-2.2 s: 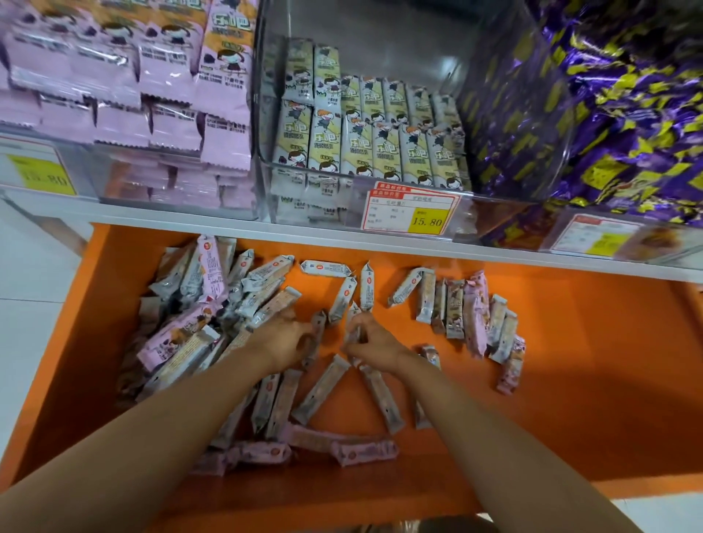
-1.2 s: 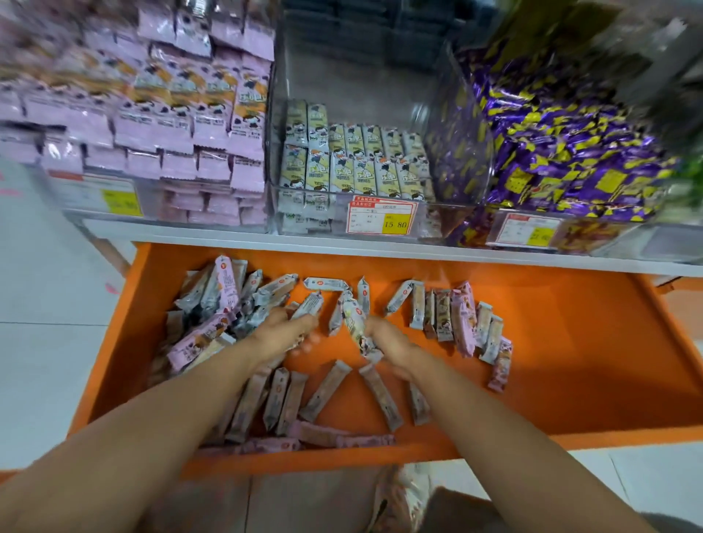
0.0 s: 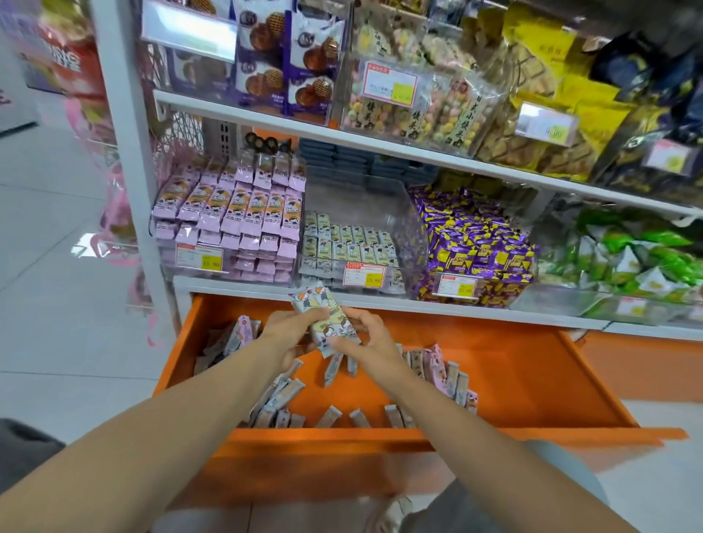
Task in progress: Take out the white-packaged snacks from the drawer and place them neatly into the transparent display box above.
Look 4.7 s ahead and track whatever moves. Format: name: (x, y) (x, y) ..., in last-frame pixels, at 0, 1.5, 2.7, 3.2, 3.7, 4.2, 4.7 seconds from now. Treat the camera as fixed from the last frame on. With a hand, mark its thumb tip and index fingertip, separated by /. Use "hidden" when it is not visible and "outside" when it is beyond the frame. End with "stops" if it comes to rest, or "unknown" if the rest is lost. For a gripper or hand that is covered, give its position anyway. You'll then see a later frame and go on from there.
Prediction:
white snack packet: (314, 319) (335, 221) stops
white snack packet: (335, 315) (348, 224) (349, 230) stops
white snack packet: (333, 368) (333, 368) (333, 368) (333, 368) (325, 374) (324, 366) (311, 352)
white snack packet: (353, 365) (353, 365) (353, 365) (349, 361) (358, 381) (345, 372) (329, 351)
left hand: (330, 313)/(324, 320) (302, 248)/(304, 225) (317, 372)/(323, 366) (334, 412)/(333, 394) (325, 370)/(321, 361) (316, 356)/(317, 365) (321, 341)/(323, 345)
right hand: (328, 337)/(338, 311) (321, 220)/(350, 234) (348, 352)/(349, 347) (338, 354)/(343, 360) (356, 379)/(366, 372) (337, 362)/(345, 362) (327, 353)/(327, 334)

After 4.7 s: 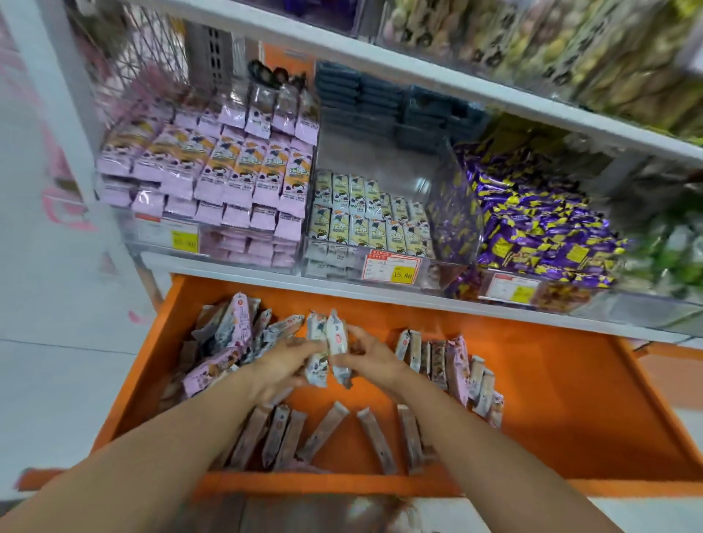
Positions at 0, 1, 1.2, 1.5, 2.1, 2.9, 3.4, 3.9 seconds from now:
white snack packet: (316, 349) (300, 338) (298, 335) (302, 337) (310, 304) (401, 192) (387, 194) hidden
white snack packet: (338, 347) (327, 337) (332, 328) (326, 334) (337, 309) (419, 188) (399, 193) hidden
left hand: (329, 343)/(331, 347) (311, 348)/(316, 343) (309, 344)/(301, 335) (317, 342)/(316, 336) (339, 316)/(325, 314) (348, 284)/(361, 242) (333, 290)/(357, 241) (341, 294)/(361, 255)
right hand: (335, 360)/(336, 332) (315, 348)/(322, 327) (323, 339)/(335, 316) (323, 341)/(327, 324) (311, 347)/(343, 296) (406, 198)/(433, 195) (382, 194)/(406, 199) (386, 204)/(375, 202)

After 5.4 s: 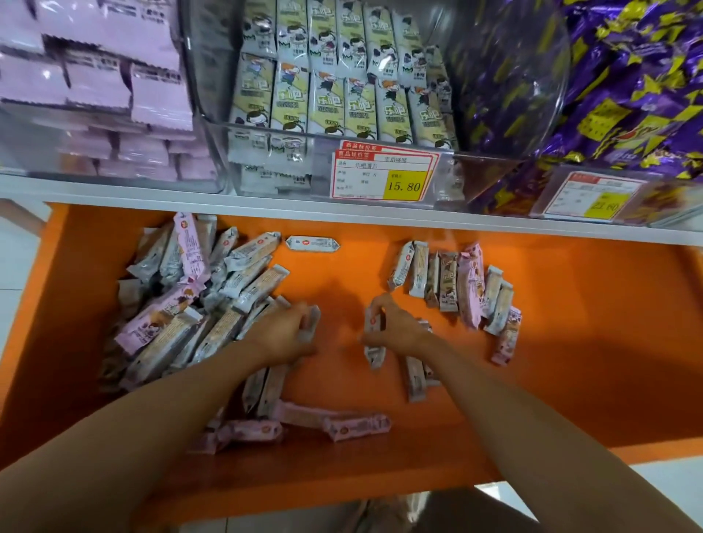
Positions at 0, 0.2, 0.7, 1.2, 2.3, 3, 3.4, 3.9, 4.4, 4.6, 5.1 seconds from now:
white snack packet: (308, 327) (296, 318) (292, 320) (277, 305) (272, 160) (271, 101) (487, 36) (424, 24) (426, 56) (426, 42) hidden
white snack packet: (373, 335) (363, 324) (323, 322) (315, 306) (296, 145) (330, 114) (511, 38) (449, 24) (441, 48) (440, 39) (442, 55)
left hand: (316, 343)/(304, 329) (307, 325)/(292, 295) (301, 329)/(298, 305) (307, 291)/(286, 270) (310, 138)/(289, 99) (349, 101)/(317, 123) (291, 135)/(301, 109) (276, 185)/(302, 106) (256, 207)/(291, 137) (265, 235)/(296, 145) (262, 304)/(274, 285)
right hand: (357, 337)/(371, 315) (355, 329)/(365, 295) (321, 313)/(327, 286) (294, 357)/(316, 260) (486, 123)/(484, 136) (309, 224)/(364, 161) (498, 71)/(542, 71) (450, 29)/(465, 50) (433, 73)/(439, 86) (428, 68)/(441, 48) (277, 186)/(279, 218)

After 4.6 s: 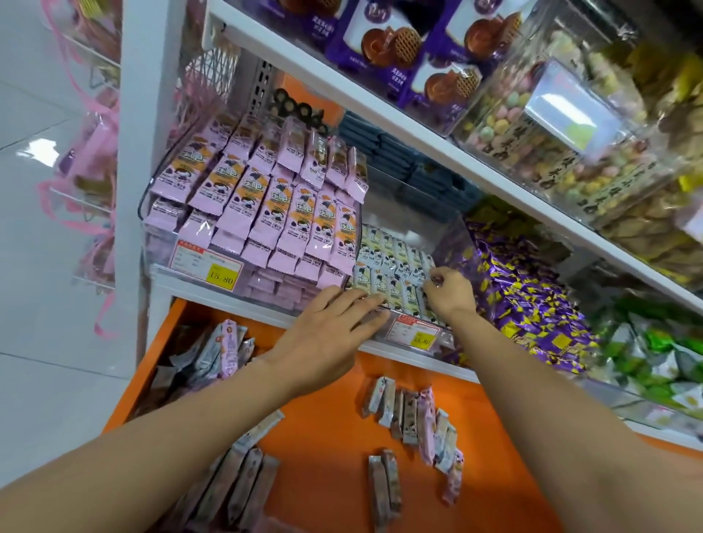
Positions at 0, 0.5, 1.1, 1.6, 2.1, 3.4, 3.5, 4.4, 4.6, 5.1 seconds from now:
white snack packet: hidden hidden hidden (255, 417) (261, 426) (320, 400) (325, 401) (408, 305) (390, 275) (359, 272)
white snack packet: hidden hidden (267, 426) (276, 422) (305, 419) (347, 401) (351, 399) (431, 310) (411, 280) (376, 278)
left hand: (343, 352)/(377, 310) (341, 395)/(344, 385) (226, 424)/(240, 405) (238, 431)/(237, 412) (272, 425)/(240, 425) (344, 408)/(334, 404) (351, 406)/(337, 396) (369, 311)/(368, 292) (326, 304)/(343, 250) (308, 309)/(339, 249)
right hand: (428, 280)/(432, 270) (395, 334)/(388, 347) (285, 439)/(283, 413) (263, 437)/(258, 424) (288, 428)/(303, 414) (353, 409)/(342, 391) (359, 410)/(351, 390) (419, 332)/(441, 303) (398, 287)/(419, 275) (357, 265)/(373, 264)

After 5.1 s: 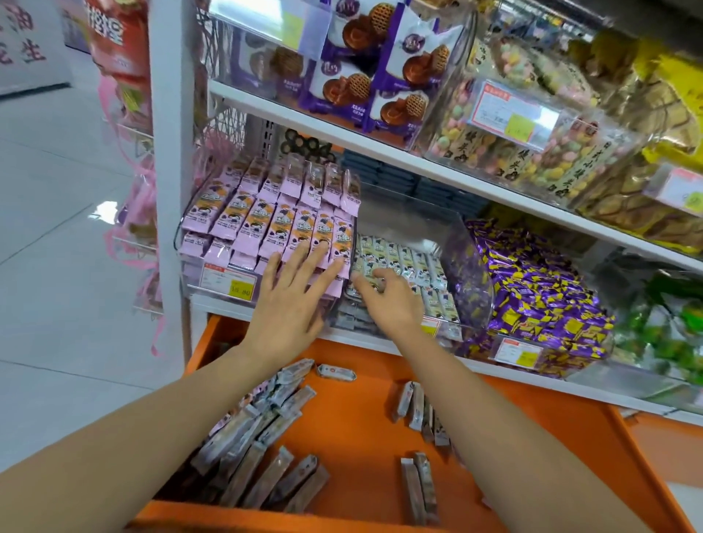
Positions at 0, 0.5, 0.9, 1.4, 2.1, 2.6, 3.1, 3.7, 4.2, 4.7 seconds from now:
white snack packet: hidden hidden hidden (253, 416) (239, 425) (273, 407) (286, 421) (309, 402) (327, 386) (410, 302)
white snack packet: hidden hidden hidden (270, 428) (258, 428) (304, 414) (310, 418) (332, 398) (352, 381) (434, 301)
pink snack packet: hidden hidden hidden hidden hidden (247, 428) (277, 444) stops
left hand: (315, 311)/(335, 257) (323, 333)/(331, 318) (265, 406)/(256, 407) (257, 418)/(244, 403) (252, 411)/(236, 413) (273, 386)/(273, 387) (313, 385)/(289, 380) (320, 389)/(309, 385) (348, 375)/(318, 366) (383, 317)/(374, 289)
right hand: (355, 270)/(374, 269) (377, 309)/(372, 306) (325, 405)/(318, 399) (272, 423)/(270, 417) (272, 414)/(274, 408) (312, 391)/(303, 383) (307, 387)/(303, 385) (323, 383)/(318, 366) (332, 407)/(345, 356) (417, 314)/(439, 286)

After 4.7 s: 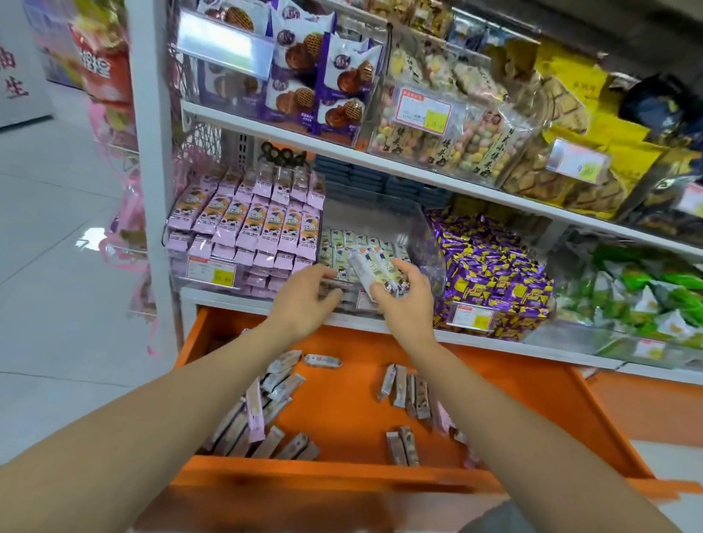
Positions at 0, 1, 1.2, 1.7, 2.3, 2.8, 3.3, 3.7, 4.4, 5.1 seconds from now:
white snack packet: (388, 271) (372, 269) stops
white snack packet: (268, 443) (268, 443) (268, 443) (268, 443) (265, 436) (292, 383) (297, 373) (301, 381) (307, 383) (319, 375)
white snack packet: (291, 447) (291, 447) (291, 447) (291, 447) (289, 444) (321, 396) (334, 402) (333, 398) (350, 383) (338, 370)
left hand: (343, 287)/(337, 266) (303, 328)/(322, 306) (297, 350)/(297, 351) (274, 417)/(273, 411) (279, 439)/(276, 417) (291, 379)/(293, 369) (298, 357)/(301, 350) (297, 357)/(296, 358) (311, 370)/(300, 362) (330, 356)/(319, 357)
right hand: (373, 284)/(392, 260) (366, 273)/(363, 268) (335, 322)/(331, 332) (311, 423)/(310, 415) (307, 443)/(306, 434) (316, 378)/(320, 380) (308, 394)/(305, 387) (312, 388)/(321, 369) (349, 362)/(330, 368) (334, 372)/(332, 351)

